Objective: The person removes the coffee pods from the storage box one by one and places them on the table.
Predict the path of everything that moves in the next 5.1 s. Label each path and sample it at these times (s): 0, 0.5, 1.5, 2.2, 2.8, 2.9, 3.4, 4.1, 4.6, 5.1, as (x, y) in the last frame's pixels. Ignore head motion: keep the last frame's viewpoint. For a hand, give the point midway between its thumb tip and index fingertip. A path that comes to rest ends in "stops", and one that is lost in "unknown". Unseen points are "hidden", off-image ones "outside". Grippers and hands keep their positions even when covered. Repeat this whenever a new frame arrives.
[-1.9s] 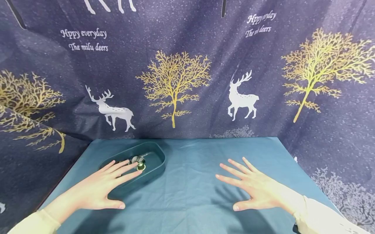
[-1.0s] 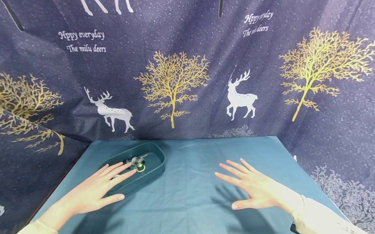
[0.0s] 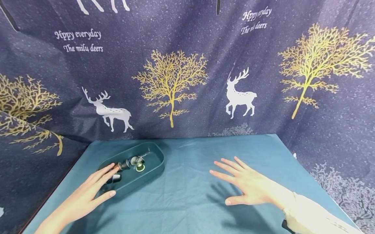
dark teal storage box: (131, 169) (131, 169) (131, 169) (131, 169) (132, 170) (131, 170) (132, 171) (135, 173) (138, 174) (142, 176)
left hand: (116, 180) (107, 175) (100, 177) (101, 181) (99, 183) (100, 184) (99, 184) (101, 185) (103, 186) (107, 187)
right hand: (218, 188) (216, 189) (206, 182) (199, 177) (196, 174) unknown

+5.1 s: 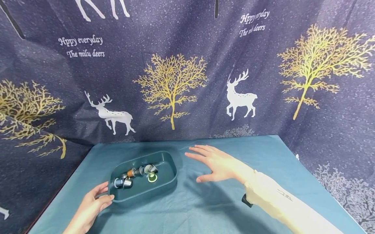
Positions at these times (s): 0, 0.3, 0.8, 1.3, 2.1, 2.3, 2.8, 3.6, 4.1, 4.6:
dark teal storage box: (143, 177) (146, 180) (150, 183) (150, 183) (153, 186) (154, 188) (156, 191) stops
green coffee pod: (152, 177) (152, 177) (152, 177) (152, 177) (152, 177) (152, 177) (152, 177) (152, 177) (152, 177) (165, 192)
left hand: (109, 189) (112, 190) (116, 193) (116, 193) (119, 194) stops
right hand: (190, 167) (186, 167) (182, 167) (183, 168) (178, 170) (176, 172) (172, 179) (168, 188) (166, 191) (165, 192)

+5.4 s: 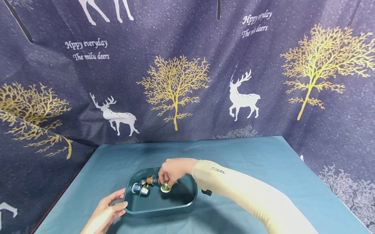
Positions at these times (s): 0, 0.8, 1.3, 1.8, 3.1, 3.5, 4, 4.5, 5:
green coffee pod: (165, 188) (166, 177) (173, 170) (179, 167) (193, 166) (199, 167) (205, 170) (206, 176) (205, 177)
right hand: (165, 188) (166, 177) (174, 170) (181, 168) (190, 169) (195, 169) (202, 173) (204, 179) (203, 182)

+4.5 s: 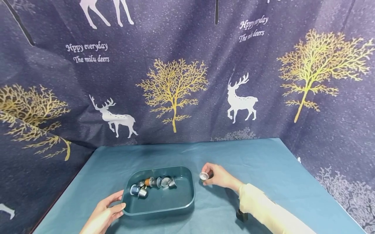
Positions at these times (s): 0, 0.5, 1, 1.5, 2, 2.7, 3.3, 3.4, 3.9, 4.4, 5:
right hand: (202, 181) (202, 183) (202, 184) (203, 184) (201, 183) (200, 180) (202, 181) (202, 181) (201, 173) (192, 163) (181, 163)

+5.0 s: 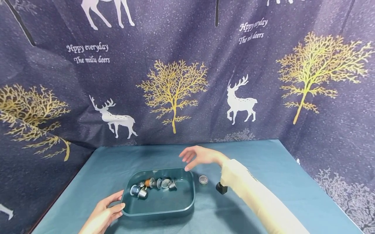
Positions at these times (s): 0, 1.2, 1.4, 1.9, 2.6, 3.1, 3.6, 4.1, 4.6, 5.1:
silver coffee pod: (172, 186) (172, 186) (170, 188) (170, 190) (171, 187) (171, 182) (176, 176) (183, 168) (192, 167) (204, 170)
right hand: (181, 164) (169, 187) (169, 189) (170, 192) (170, 188) (170, 185) (173, 180) (179, 172) (189, 169) (202, 171)

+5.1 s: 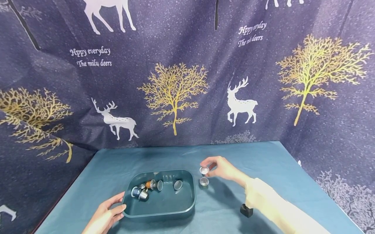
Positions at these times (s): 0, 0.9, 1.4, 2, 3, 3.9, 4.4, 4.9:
silver coffee pod: (204, 171) (216, 175) (217, 180) stops
right hand: (203, 172) (215, 177) (216, 183) (216, 184) (216, 184) (215, 181) (214, 175) (208, 164)

